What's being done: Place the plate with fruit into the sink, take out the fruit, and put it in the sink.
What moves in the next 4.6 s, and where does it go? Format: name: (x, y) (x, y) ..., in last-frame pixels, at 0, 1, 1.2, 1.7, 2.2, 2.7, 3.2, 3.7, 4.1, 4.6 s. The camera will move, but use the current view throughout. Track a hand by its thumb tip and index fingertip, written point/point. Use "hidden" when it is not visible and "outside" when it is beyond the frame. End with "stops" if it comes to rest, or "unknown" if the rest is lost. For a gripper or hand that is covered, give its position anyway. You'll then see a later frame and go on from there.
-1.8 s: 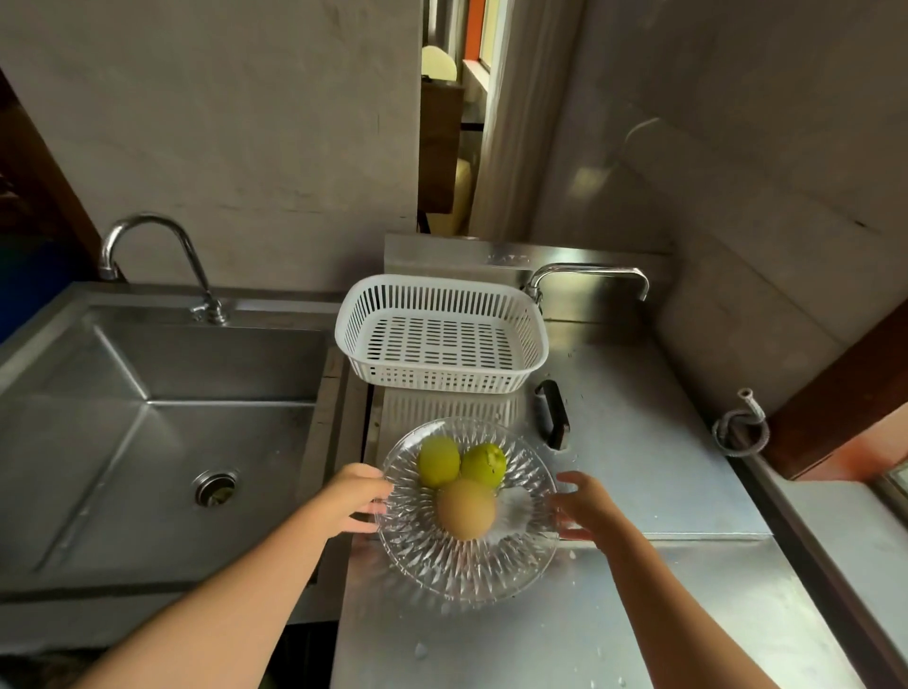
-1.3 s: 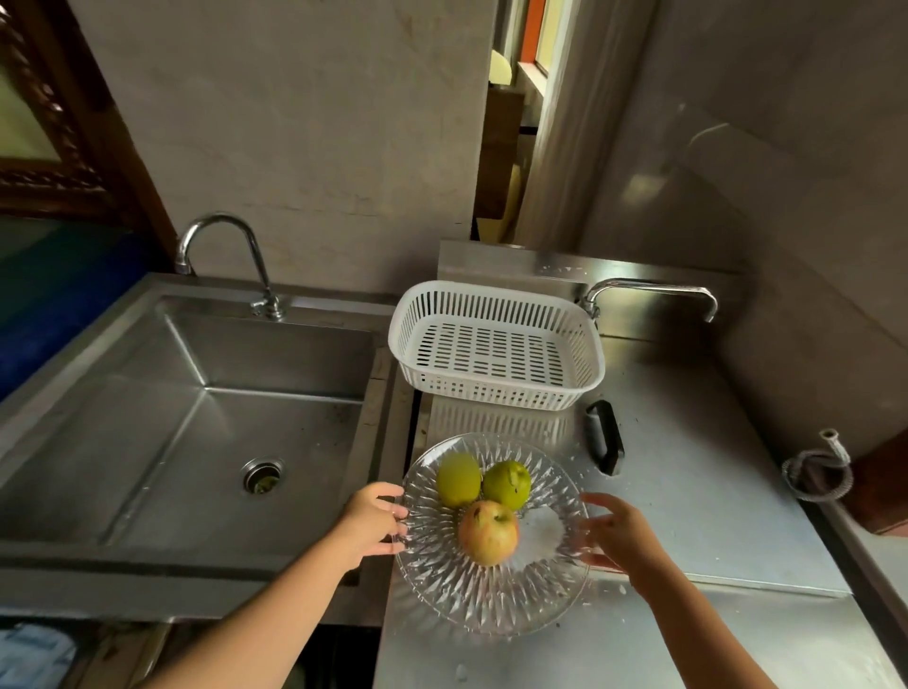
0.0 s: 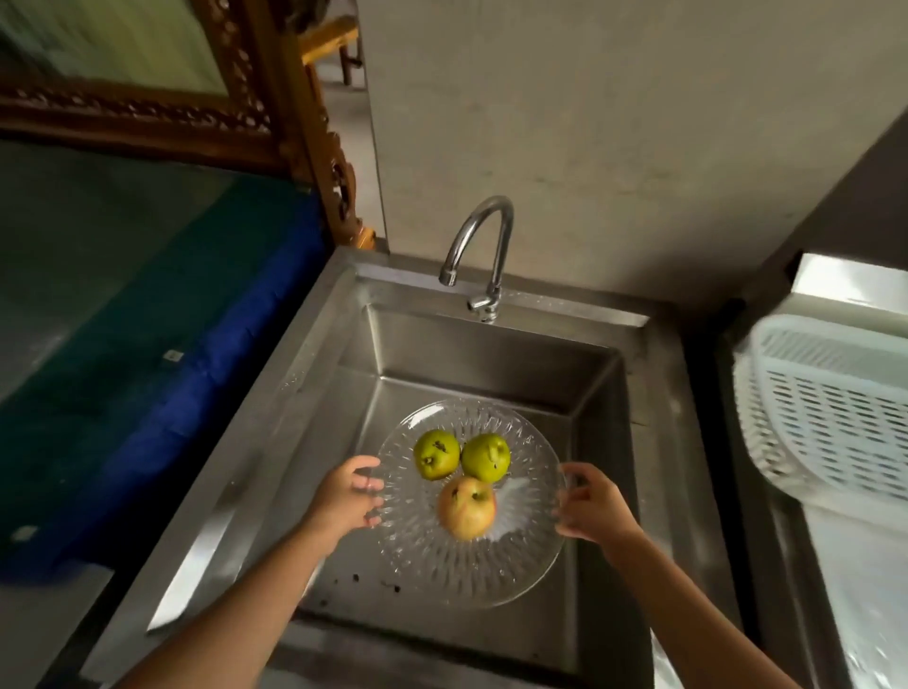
clear glass plate: (470, 503) (451, 507) stops
green pear with dark scar: (437, 453) (430, 478) (433, 477) (432, 472) (394, 402) (398, 408) stops
green pear: (485, 457) (462, 482) (463, 482) (461, 479) (424, 397) stops
yellow-red apple: (467, 507) (448, 513) (449, 512) (450, 511) (450, 511) (450, 511) (447, 506) (456, 412) (459, 405) (459, 402)
left hand: (370, 506)/(381, 469) (387, 512)/(393, 491) (390, 505)/(390, 483) (436, 492)/(435, 456) (404, 408)/(396, 400) (409, 421)/(380, 406) (449, 525)/(445, 489) (463, 424)/(449, 407) (449, 426)/(435, 412) (395, 517)/(398, 512)
right hand: (571, 524)/(555, 481) (501, 513)/(502, 489) (497, 508)/(504, 488) (460, 491)/(461, 465) (417, 401)/(428, 385) (428, 407)/(440, 386) (459, 533)/(455, 497) (462, 427)/(467, 408) (463, 422)/(472, 402) (494, 506)/(497, 493)

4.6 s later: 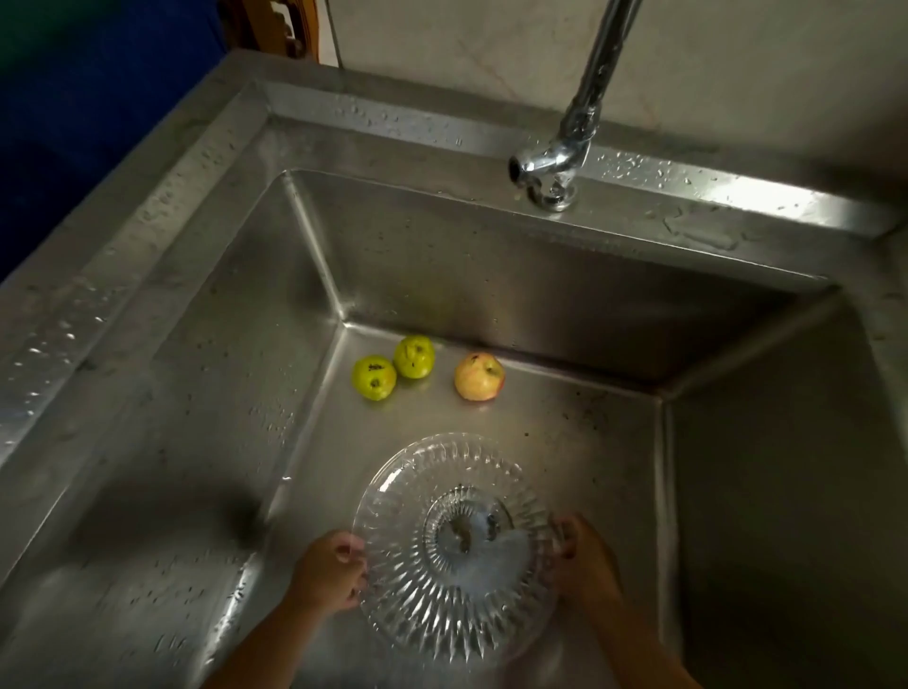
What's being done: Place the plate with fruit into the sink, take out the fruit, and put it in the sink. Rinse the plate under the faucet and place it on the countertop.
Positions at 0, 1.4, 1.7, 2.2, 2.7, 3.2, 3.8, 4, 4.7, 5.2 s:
clear glass plate: (457, 547) (446, 403) (385, 435) (473, 420) (417, 407) (440, 409) (601, 381) (694, 362) hidden hidden
left hand: (359, 570)/(366, 563) (301, 377)/(309, 331) (255, 302)/(281, 301) (340, 470)/(351, 428) (269, 446)/(283, 393) (296, 460)/(305, 395) (393, 419)/(415, 368) (446, 409)/(472, 336) unknown
right hand: (535, 558)/(540, 533) (563, 396)/(542, 397) (464, 508)/(453, 488) (635, 413)/(614, 338) (553, 156)/(537, 47) (575, 363)/(598, 313) (782, 477)/(785, 443) outside unknown

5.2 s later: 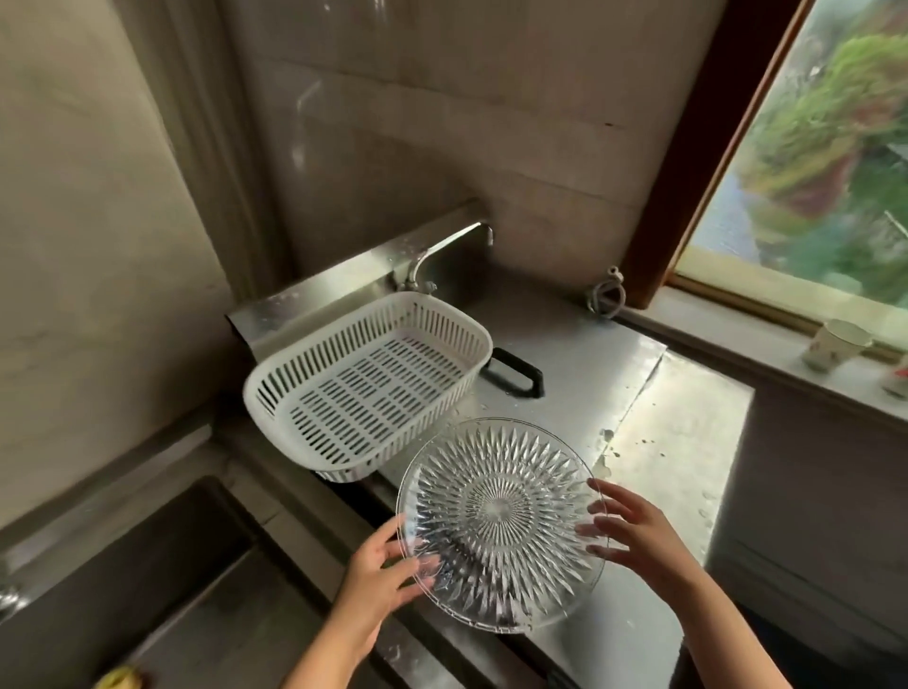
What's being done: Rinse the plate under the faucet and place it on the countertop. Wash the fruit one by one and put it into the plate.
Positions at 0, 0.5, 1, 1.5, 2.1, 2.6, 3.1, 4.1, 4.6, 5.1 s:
left hand: (419, 568)/(406, 519) (433, 558)/(418, 514) (371, 549)/(359, 520) outside outside outside outside outside outside outside
right hand: (592, 528)/(582, 486) (593, 528)/(582, 488) (621, 499)/(610, 479) (273, 603)/(259, 593) outside outside outside outside outside outside

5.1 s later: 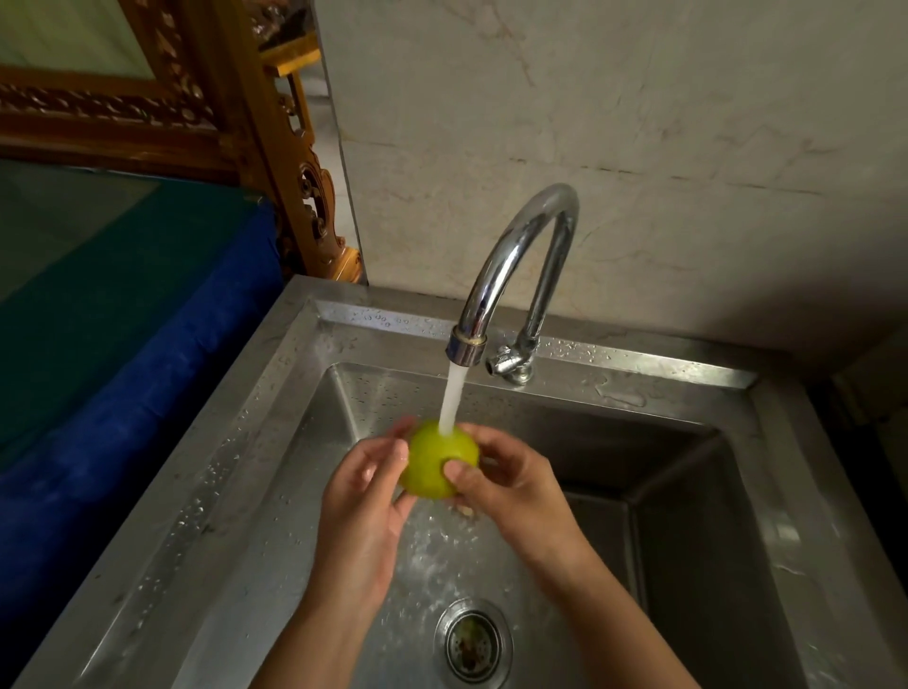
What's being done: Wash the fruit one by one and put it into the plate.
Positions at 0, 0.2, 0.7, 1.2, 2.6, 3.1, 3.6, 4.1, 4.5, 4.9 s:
green pear with dark scar: (440, 459) (451, 441) (442, 463) (449, 466) hidden hidden hidden hidden hidden hidden
left hand: (406, 452)/(413, 447) (418, 445)/(427, 419) (442, 454)/(448, 430) (437, 456)/(451, 446) unknown
right hand: (446, 471)/(446, 430) (456, 478)/(460, 421) (447, 507)/(458, 438) (516, 406)/(507, 341) unknown

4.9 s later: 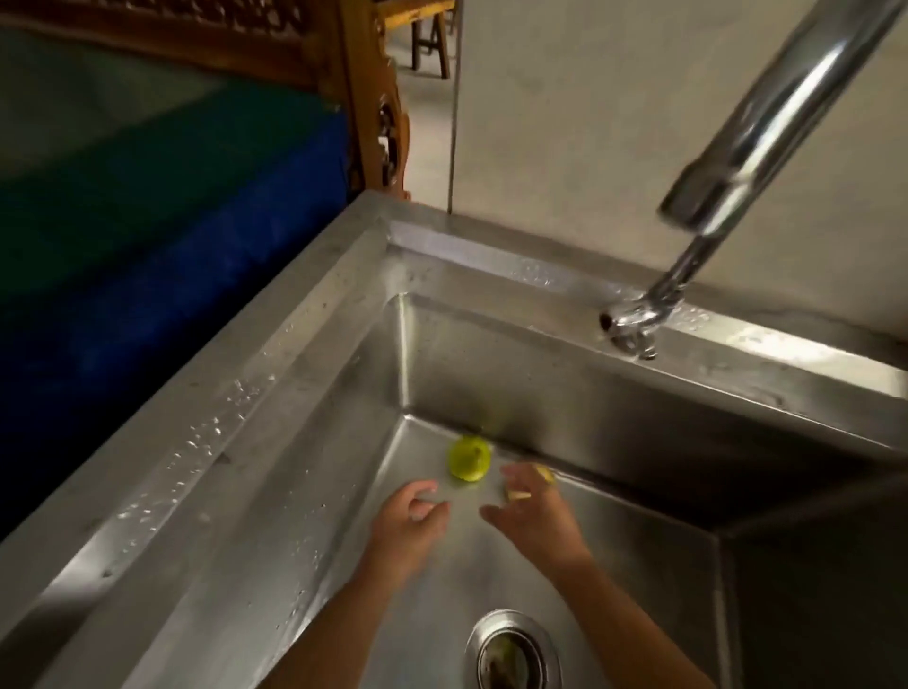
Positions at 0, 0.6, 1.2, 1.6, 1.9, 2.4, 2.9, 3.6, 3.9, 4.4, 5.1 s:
green pear: (470, 459) (465, 463) (507, 426) (543, 407) (546, 415) (555, 417) (581, 388) (552, 405) (547, 399) outside hidden
chrome faucet handle: (631, 325) (631, 325) (631, 325) (646, 303) (680, 292) (680, 292) (680, 292) (627, 320) stops
left hand: (443, 508)/(437, 491) (443, 461)/(446, 457) (502, 416)/(516, 403) (538, 396)/(571, 402) (556, 417)/(543, 376) (580, 463)/(536, 362) (620, 405)/(580, 324) (524, 360)/(554, 398) (515, 355)/(561, 404) (796, 472)/(865, 543) unknown
right hand: (481, 519)/(499, 479) (457, 478)/(478, 452) (676, 372)/(637, 356) (683, 292)/(651, 285) (567, 392)/(542, 378) (570, 407)/(540, 397) (636, 367)/(550, 381) (660, 351)/(627, 313) (646, 421)/(636, 355) outside unknown

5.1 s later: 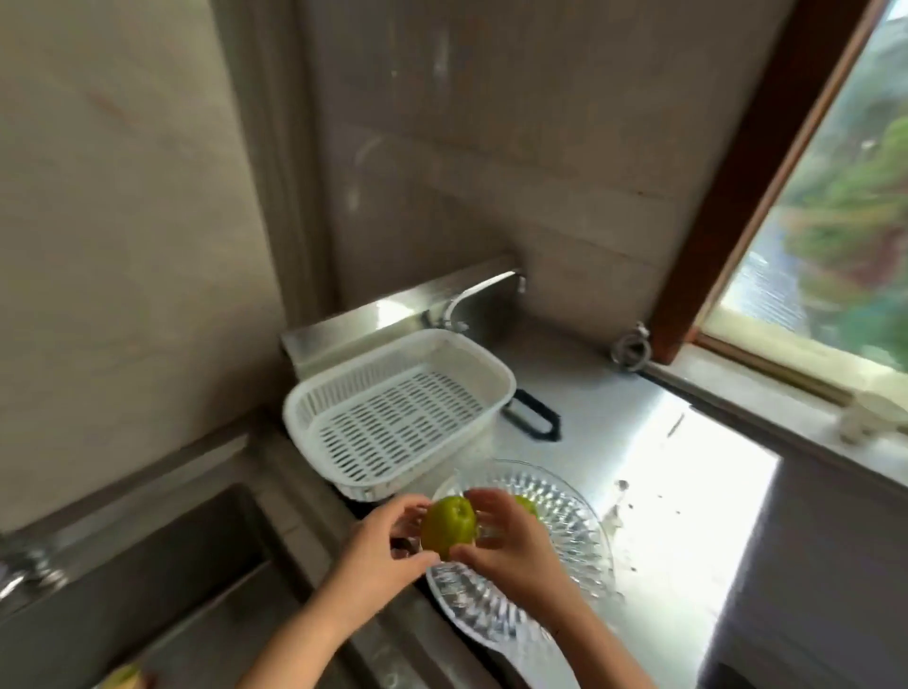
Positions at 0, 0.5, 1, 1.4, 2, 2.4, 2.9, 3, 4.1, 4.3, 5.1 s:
green pear: (448, 526) (501, 555) (499, 558) (499, 558) hidden hidden hidden hidden hidden hidden hidden
yellow-red apple: (122, 680) (122, 680) (122, 680) (122, 680) (122, 680) (122, 687) (48, 651) (29, 650) outside outside outside
left hand: (442, 566)/(445, 516) (486, 583)/(500, 539) (450, 570)/(451, 524) (199, 656)/(206, 620) outside outside (51, 675)/(21, 660) (35, 670)/outside outside outside outside
right hand: (456, 562)/(466, 505) (499, 581)/(511, 535) (502, 563)/(513, 519) (275, 584)/(279, 544) outside/(129, 651) outside/(133, 673) (51, 685)/(66, 634) (39, 682)/(48, 634) outside outside outside

